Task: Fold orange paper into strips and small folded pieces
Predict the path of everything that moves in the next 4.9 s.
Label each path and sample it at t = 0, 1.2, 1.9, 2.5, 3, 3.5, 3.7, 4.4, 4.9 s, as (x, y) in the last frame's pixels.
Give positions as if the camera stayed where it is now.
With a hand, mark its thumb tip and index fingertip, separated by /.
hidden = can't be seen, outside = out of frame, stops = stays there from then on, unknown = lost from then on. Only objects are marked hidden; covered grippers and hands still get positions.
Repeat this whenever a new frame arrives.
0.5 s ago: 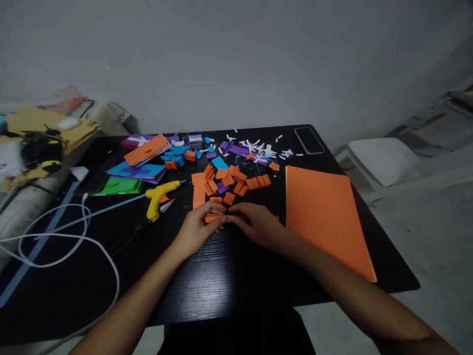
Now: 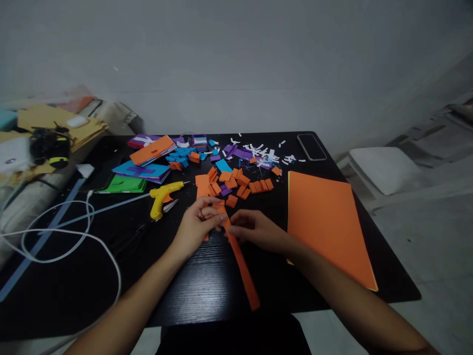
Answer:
long orange paper strip: (239, 255) (243, 276) (245, 275) (245, 274) (246, 272) (253, 271) stops
left hand: (228, 215)/(220, 203) (238, 227)/(232, 215) (238, 228)/(233, 217) (238, 228)/(234, 218) (234, 226)/(236, 222) (233, 226)/(234, 224) stops

